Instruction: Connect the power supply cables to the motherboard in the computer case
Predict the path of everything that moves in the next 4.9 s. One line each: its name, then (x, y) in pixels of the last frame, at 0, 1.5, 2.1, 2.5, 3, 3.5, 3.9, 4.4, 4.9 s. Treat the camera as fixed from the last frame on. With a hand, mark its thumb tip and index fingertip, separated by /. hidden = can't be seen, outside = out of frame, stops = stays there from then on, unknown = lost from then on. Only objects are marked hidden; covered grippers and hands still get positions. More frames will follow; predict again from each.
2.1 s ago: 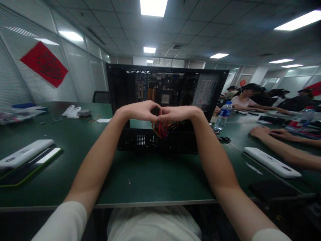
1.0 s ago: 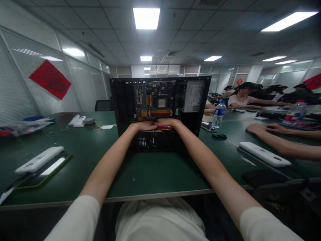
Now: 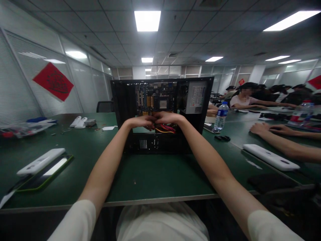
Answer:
multicolored power supply cable bundle: (164, 128) (167, 126) (166, 125) (165, 124) (167, 122) (172, 122) stops
left hand: (152, 127)/(158, 124) (159, 126)/(154, 125) (158, 121)/(161, 114) (156, 119)/(159, 111) (158, 116)/(160, 107) (162, 119)/(164, 107) (160, 119)/(164, 105) (160, 117)/(162, 105) (158, 117)/(160, 105)
right hand: (156, 123)/(151, 121) (160, 117)/(156, 113) (160, 114)/(158, 109) (159, 113)/(157, 108) (161, 110)/(160, 105) (165, 112)/(161, 105) (162, 113)/(158, 107) (159, 111)/(156, 104) (158, 115)/(154, 106)

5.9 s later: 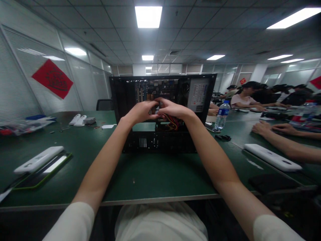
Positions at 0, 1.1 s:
left hand: (157, 116)/(159, 106) (152, 111)/(156, 102)
right hand: (158, 114)/(152, 104) (153, 108)/(149, 109)

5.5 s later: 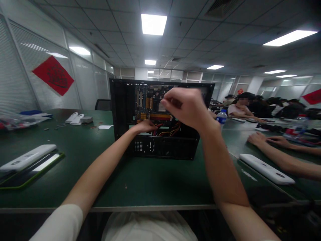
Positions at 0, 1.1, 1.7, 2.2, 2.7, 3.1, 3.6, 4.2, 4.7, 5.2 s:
left hand: (159, 129)/(153, 133) (156, 128)/(154, 130) (157, 127)/(155, 128) (157, 128)/(155, 128) (158, 128)/(155, 127) (157, 127)/(156, 127) (158, 128)/(155, 132) (156, 127)/(153, 132) (157, 127)/(154, 132) (157, 124)/(154, 126)

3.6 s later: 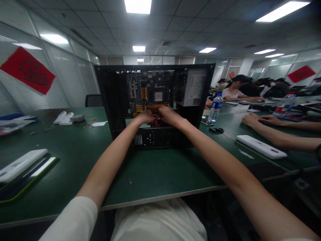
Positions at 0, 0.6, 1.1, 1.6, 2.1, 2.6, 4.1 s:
left hand: (155, 120)/(152, 124) (153, 119)/(151, 124) (154, 119)/(152, 124) (154, 116)/(151, 117) stops

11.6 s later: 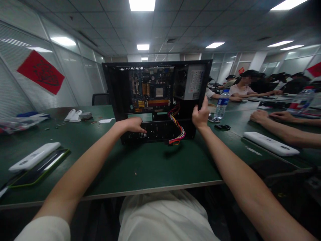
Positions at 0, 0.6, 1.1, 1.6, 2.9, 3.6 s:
multicolored power supply cable bundle: (178, 133) (174, 127) (172, 77) (168, 81) (159, 108) (158, 106)
left hand: (146, 134)/(140, 130) (146, 134)/(141, 130) (150, 124)/(153, 108) unknown
right hand: (195, 106)/(202, 94) (156, 152)/(163, 149) (199, 66)/(165, 104) (161, 47)/(153, 89) (160, 107)/(152, 100) (158, 104)/(152, 96)

